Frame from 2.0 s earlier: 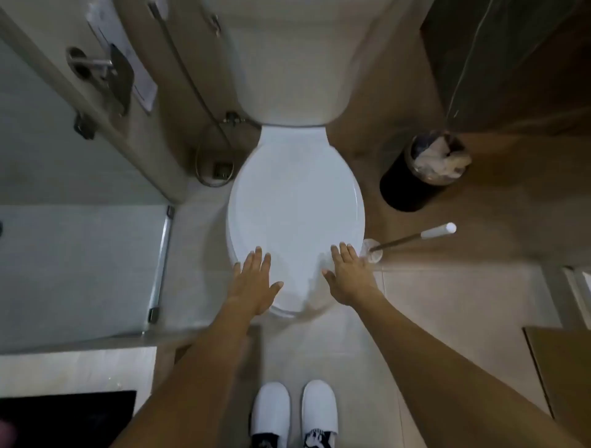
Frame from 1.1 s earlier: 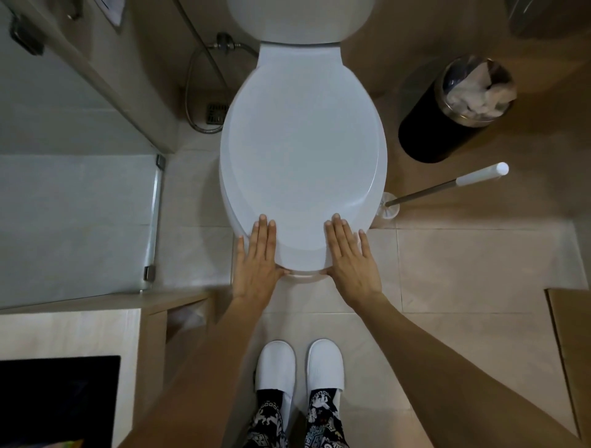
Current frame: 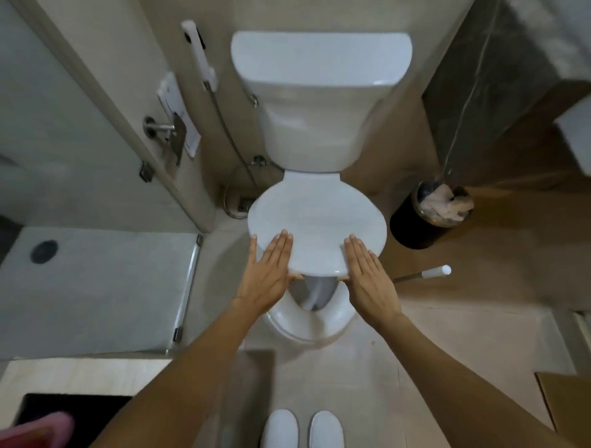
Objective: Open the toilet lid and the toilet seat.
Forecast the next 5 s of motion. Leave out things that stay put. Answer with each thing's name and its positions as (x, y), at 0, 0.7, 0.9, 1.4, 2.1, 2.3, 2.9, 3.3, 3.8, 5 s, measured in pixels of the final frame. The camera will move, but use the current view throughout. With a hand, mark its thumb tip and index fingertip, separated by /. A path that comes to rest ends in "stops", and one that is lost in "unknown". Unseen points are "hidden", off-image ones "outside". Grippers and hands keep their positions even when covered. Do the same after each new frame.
white toilet lid: (317, 226) (319, 146) (320, 128) (321, 116) stops
white toilet seat: (311, 319) (311, 319) (311, 319) (311, 319) (311, 319) (311, 319) (311, 319) (311, 319) (311, 273) (310, 269)
left hand: (296, 273)/(284, 237) (308, 127)/(291, 91) (307, 98)/(292, 59) (303, 64)/(293, 37) (309, 59)/(293, 30) (312, 86)/(298, 55) (300, 225)/(286, 198) (296, 310)/(285, 285) (296, 336)/(289, 304) (295, 332)/(290, 303)
right hand: (347, 274)/(349, 243) (350, 106)/(360, 83) (350, 74)/(361, 52) (345, 63)/(355, 30) (348, 66)/(371, 41) (357, 92)/(377, 70) (359, 226)/(370, 201) (338, 302)/(347, 278) (319, 337)/(326, 306) (330, 337)/(329, 310)

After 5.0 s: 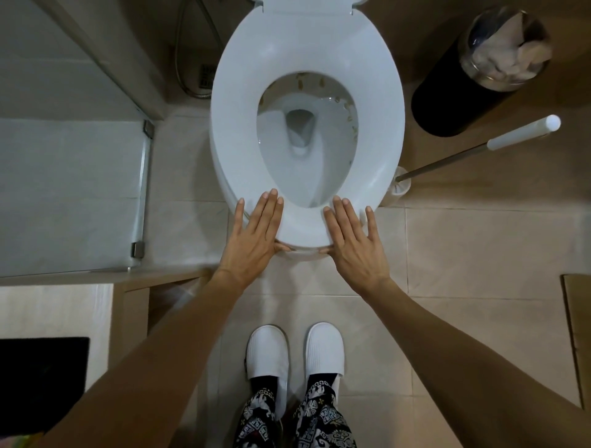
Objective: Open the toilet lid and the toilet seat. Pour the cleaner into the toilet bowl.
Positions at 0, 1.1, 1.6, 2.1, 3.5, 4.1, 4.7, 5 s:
white toilet seat: (307, 132) outside outside outside outside stops

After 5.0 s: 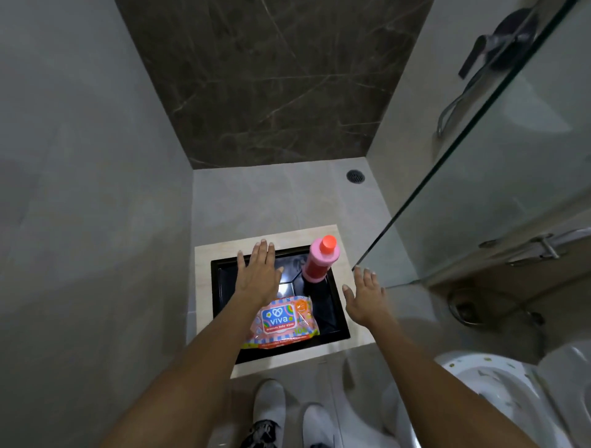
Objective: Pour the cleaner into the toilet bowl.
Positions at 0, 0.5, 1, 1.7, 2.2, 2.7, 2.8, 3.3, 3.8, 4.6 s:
pink cleaner bottle: (319, 261) (319, 261) (313, 255) (304, 258) (364, 288) (457, 357) (479, 374) outside outside outside
orange bottle cap: (328, 244) (328, 244) (308, 240) (289, 242) (355, 266) (467, 328) (494, 345) (574, 423) (574, 430) (491, 403)
left hand: (280, 265)/(270, 240) (327, 244)/(328, 219) (302, 238)/(313, 224) (282, 245)/(288, 228) (338, 257)/(360, 255) (457, 321)/(477, 313) (490, 350)/(500, 328) (534, 401)/(580, 422) (551, 421)/(561, 414) (475, 406)/(481, 393)
right hand: (346, 285)/(358, 266) (341, 279)/(350, 261) (312, 268)/(325, 246) (293, 263)/(306, 245) (349, 291)/(370, 274) (447, 362)/(473, 342) (469, 382)/(494, 359) outside/(572, 443) outside outside

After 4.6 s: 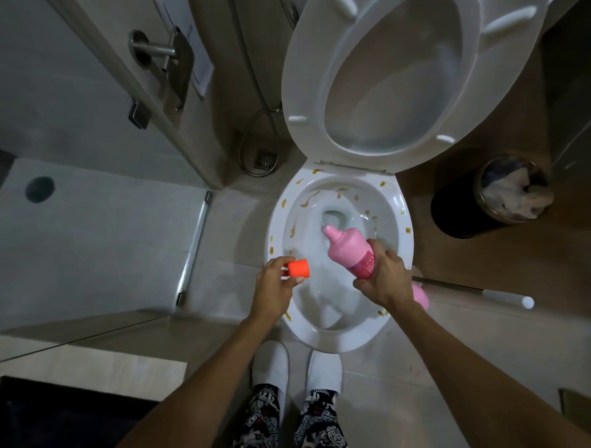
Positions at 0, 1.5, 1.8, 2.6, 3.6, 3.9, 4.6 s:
pink cleaner bottle: (368, 262) (343, 243) (344, 274) (422, 321) (401, 216) (373, 211) (327, 249)
orange bottle cap: (298, 269) (270, 264) (268, 256) (308, 257) (310, 226) (306, 202) (298, 222)
left hand: (300, 280)/(293, 261) (270, 273)/(265, 256) (269, 265)/(263, 247) (306, 266)/(303, 247) (309, 235)/(305, 217) (303, 211)/(301, 192) (293, 230)/(302, 202)
right hand: (357, 281)/(368, 248) (333, 263)/(341, 231) (335, 293)/(338, 263) (412, 338)/(413, 301) (387, 230)/(403, 205) (363, 228)/(376, 200) (314, 270)/(332, 226)

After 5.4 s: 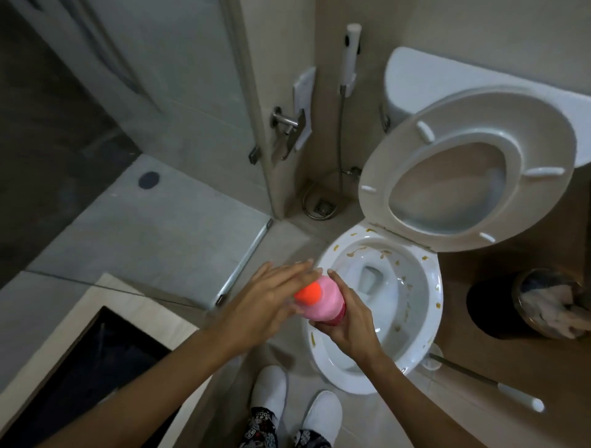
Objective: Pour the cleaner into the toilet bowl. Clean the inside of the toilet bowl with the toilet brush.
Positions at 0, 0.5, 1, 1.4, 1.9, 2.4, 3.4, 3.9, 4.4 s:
pink cleaner bottle: (326, 303) (207, 338) (16, 413) outside outside outside (14, 383) hidden hidden
orange bottle cap: (308, 292) (148, 344) outside outside outside outside outside hidden hidden
left hand: (300, 304)/(318, 270) (182, 334)/(186, 302) outside outside outside outside/(7, 338) (239, 293)/(230, 260) (389, 255)/(380, 219) (495, 258)/(506, 227)
right hand: (307, 321)/(331, 271) (215, 356)/(231, 294) (75, 412)/(92, 341) (34, 402)/(52, 341) (28, 388)/(57, 336) (50, 379)/(76, 318) (339, 299)/(354, 271) (469, 301)/(488, 280) (514, 360)/(543, 347)

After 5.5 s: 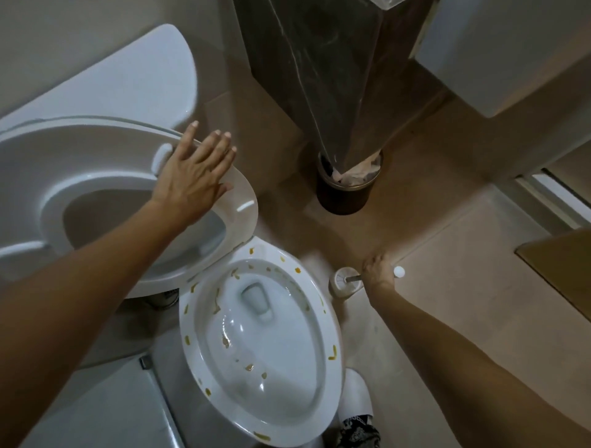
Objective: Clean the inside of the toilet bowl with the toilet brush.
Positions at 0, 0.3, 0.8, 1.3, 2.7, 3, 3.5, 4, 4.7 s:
toilet brush with white grip: (368, 276) (371, 280) (381, 282) (384, 330) (252, 399) (251, 397) (252, 388) (241, 370) (265, 401)
left hand: (232, 182)/(237, 141) (233, 181)/(235, 140) (165, 154)/(144, 104) (79, 189)/(37, 116) (65, 192)/(2, 125) (67, 192)/(1, 123) (64, 189)/outside stops
right hand: (372, 280)/(375, 261) (389, 289)/(382, 287) (409, 287)/(406, 281) (450, 379)/(442, 366) (280, 417)/(269, 403) (275, 413)/(265, 399) (278, 405)/(268, 388) (268, 385)/(265, 370) (295, 411)/(283, 400)

